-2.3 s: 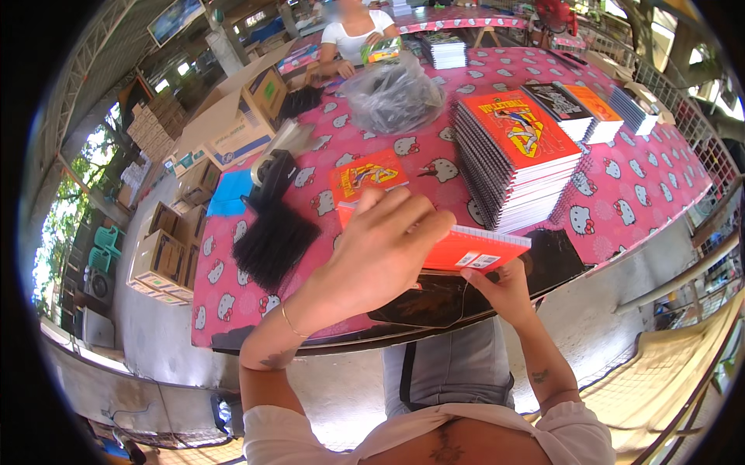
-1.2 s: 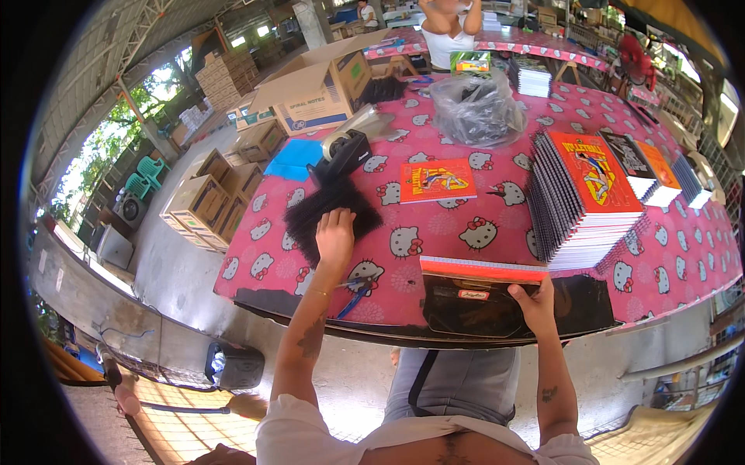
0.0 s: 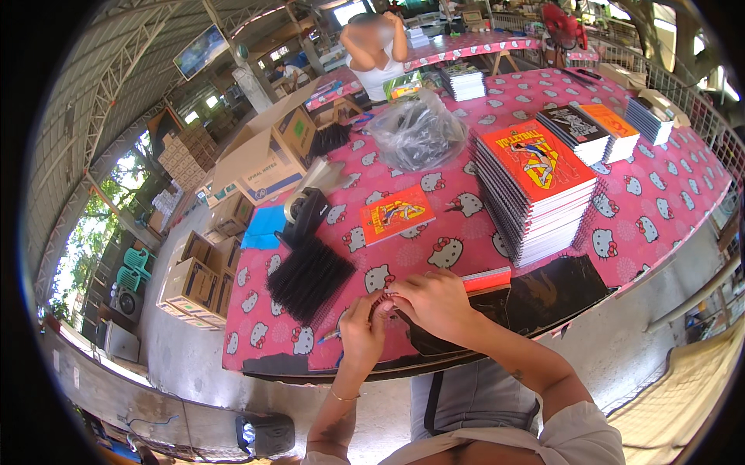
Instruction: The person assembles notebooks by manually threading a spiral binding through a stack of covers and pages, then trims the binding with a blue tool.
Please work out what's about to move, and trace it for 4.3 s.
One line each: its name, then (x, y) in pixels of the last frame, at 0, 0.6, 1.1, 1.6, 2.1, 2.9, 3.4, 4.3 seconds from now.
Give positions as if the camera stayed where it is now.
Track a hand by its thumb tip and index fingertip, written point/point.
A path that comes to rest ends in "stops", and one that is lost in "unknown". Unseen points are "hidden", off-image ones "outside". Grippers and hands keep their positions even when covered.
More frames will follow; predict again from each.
orange volleyball notebook: (460, 286) (456, 286) (456, 287) (445, 287) (449, 291) (448, 293) (470, 292) (425, 298)
black spiral coil: (375, 307) (365, 300) (371, 296) (381, 284) (395, 293) (415, 288) (459, 285) (424, 289)
left hand: (386, 300)/(382, 296) (382, 297)/(376, 292) (395, 294)/(391, 282) (400, 289)/(391, 266) (433, 333)/(403, 302) (459, 327)/(431, 287) (453, 303)/(448, 280) (468, 310)/(444, 262)
right hand: (395, 301)/(399, 292) (405, 297)/(404, 290) (414, 297)/(412, 290) (435, 294)/(431, 285) (429, 302)/(424, 286) (458, 290)/(452, 281) (494, 292)/(496, 266) (467, 300)/(465, 291)

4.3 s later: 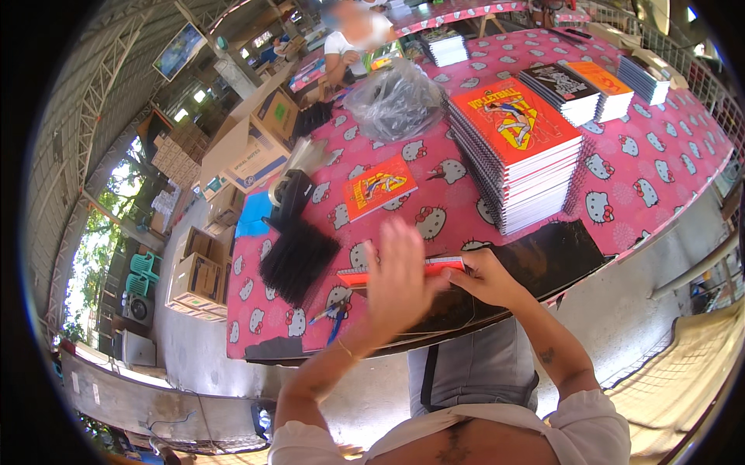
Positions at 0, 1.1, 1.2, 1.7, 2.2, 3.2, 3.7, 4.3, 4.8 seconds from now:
orange volleyball notebook: (402, 273) (396, 272) (395, 272) (398, 271) (527, 71) (511, 113) stops
orange volleyball notebook: (380, 188) (380, 188) (380, 188) (380, 188) (379, 193) (378, 202) (361, 232) (397, 262) (382, 278)
black spiral coil: (402, 264) (396, 264) (396, 265) (399, 265) outside hidden hidden hidden hidden
left hand: (450, 283)/(420, 234) (434, 269)/(428, 246) (432, 267)/(430, 256) (435, 277)/(428, 267) (503, 74)/(484, 9) (378, 198)/(368, 181) (386, 268)/(396, 255) (384, 242)/(374, 223) (404, 293)/(396, 257)
right hand: (449, 273)/(447, 264) (445, 277)/(450, 270) (454, 270)/(451, 261) (454, 263)/(460, 256) (542, 171)/(572, 89) (494, 286)/(489, 256) (448, 241)/(433, 220) (486, 250)/(481, 229) (440, 280)/(453, 241)

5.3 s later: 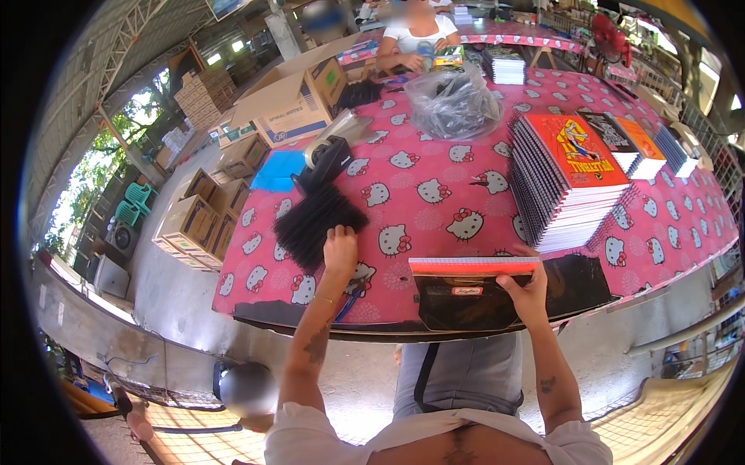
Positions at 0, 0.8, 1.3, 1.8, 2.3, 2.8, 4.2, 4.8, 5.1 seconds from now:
black spiral coil: hidden (378, 255) (363, 255) (369, 253) (373, 252) (379, 250) (425, 248) (435, 246) (453, 249)
left hand: (355, 235)/(349, 224) (401, 255)/(401, 237) (383, 261)/(376, 248) (399, 258)/(399, 250) (407, 259)/(404, 246) (417, 256)/(413, 244) (455, 276)/(421, 233) (466, 266)/(438, 217) (479, 292)/(457, 245)
right hand: (496, 279)/(514, 247) (440, 256)/(436, 247) (438, 253)/(434, 245) (437, 253)/(435, 248) (433, 254)/(436, 250) (438, 255)/(438, 250) (467, 273)/(459, 247) (480, 262)/(471, 247) (477, 261)/(476, 235)

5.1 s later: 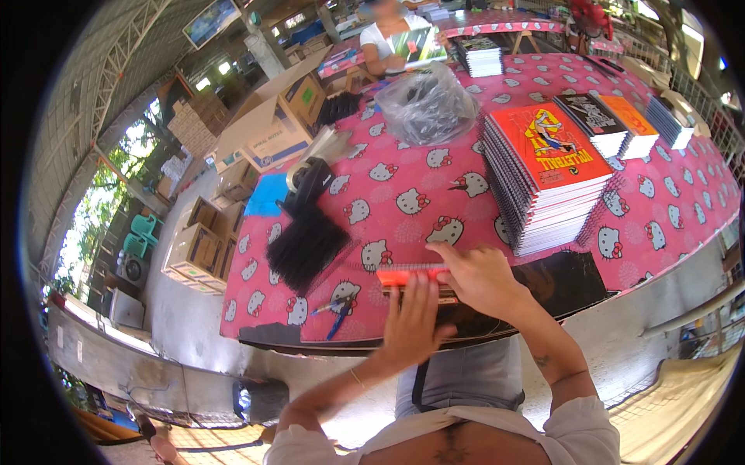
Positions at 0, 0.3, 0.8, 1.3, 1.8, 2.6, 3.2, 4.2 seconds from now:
orange volleyball notebook: (436, 277) (437, 280) (438, 276) (437, 278) (426, 278) (422, 279) (550, 126) (544, 176)
dark notebook holder stand: (452, 313) (452, 313) (452, 313) (452, 313) (452, 313) (452, 313) (452, 313) (371, 178)
black spiral coil: (419, 267) (433, 273) (432, 270) (434, 270) (426, 271) (427, 271) (572, 174) hidden
left hand: (451, 307)/(423, 263) (457, 316)/(429, 273) (455, 295)/(421, 252) (469, 296)/(437, 245) (484, 306)/(458, 254) (463, 281)/(460, 268) (507, 153)/(530, 144) (357, 179)/(350, 162)
right hand: (444, 278)/(439, 251) (482, 280)/(490, 230) (458, 281)/(461, 270) (466, 284)/(467, 271) (469, 288)/(461, 270) (483, 275)/(489, 269) (601, 178)/(609, 155) (571, 205)/(555, 212)

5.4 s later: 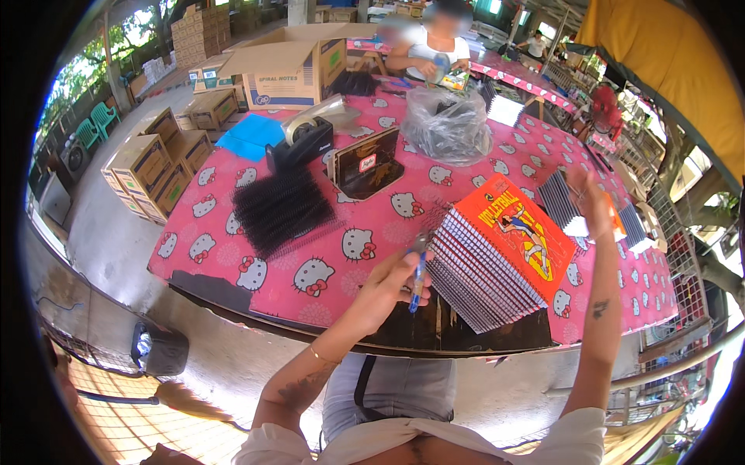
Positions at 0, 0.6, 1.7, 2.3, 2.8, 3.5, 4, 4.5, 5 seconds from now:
blue-handled cutting pliers: (418, 273) (443, 254) (436, 254) (436, 258) (433, 260) (431, 262) (432, 266) stops
left hand: (409, 255)/(425, 255) (438, 232)/(450, 246) (439, 240)/(447, 249) (436, 240)/(445, 250) (436, 245)/(443, 258) (433, 250)/(439, 261) (430, 255)/(436, 266) stops
right hand: (581, 175)/(564, 172) (434, 199)/(440, 194) (433, 208)/(437, 205) (434, 213)/(450, 203) (430, 218)/(439, 209) (426, 225)/(437, 213) (422, 228)/(438, 218) stops

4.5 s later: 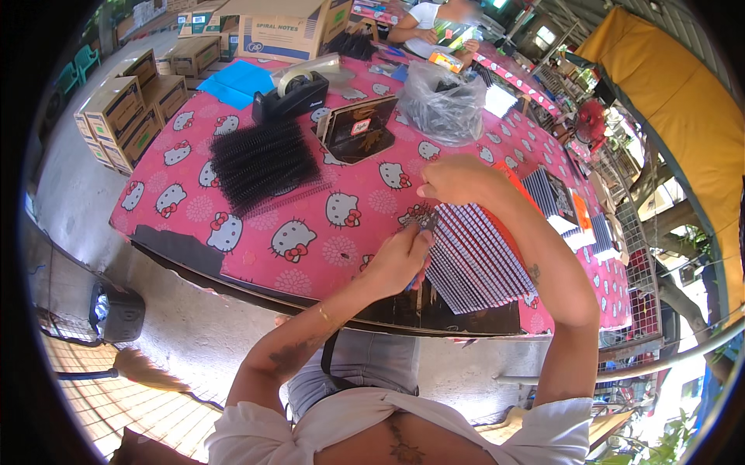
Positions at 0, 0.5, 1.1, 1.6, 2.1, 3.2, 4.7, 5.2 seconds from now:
blue-handled cutting pliers: (424, 244) (423, 243) (421, 249) (418, 247) (414, 252) (410, 258) (405, 258) (403, 259)
left hand: (427, 237)/(428, 249) (428, 234)/(428, 247) (425, 244)/(424, 257) (423, 239)/(423, 251) (420, 239)/(421, 251) (414, 247)/(417, 257) (411, 246)/(414, 256) (409, 248)/(411, 256)
right hand: (423, 199)/(436, 190) (423, 204)/(433, 194) (418, 207)/(429, 195) (420, 209)/(422, 198) (417, 218)/(420, 202) (416, 212)/(416, 208) (410, 223)/(411, 211) (408, 224)/(407, 216)

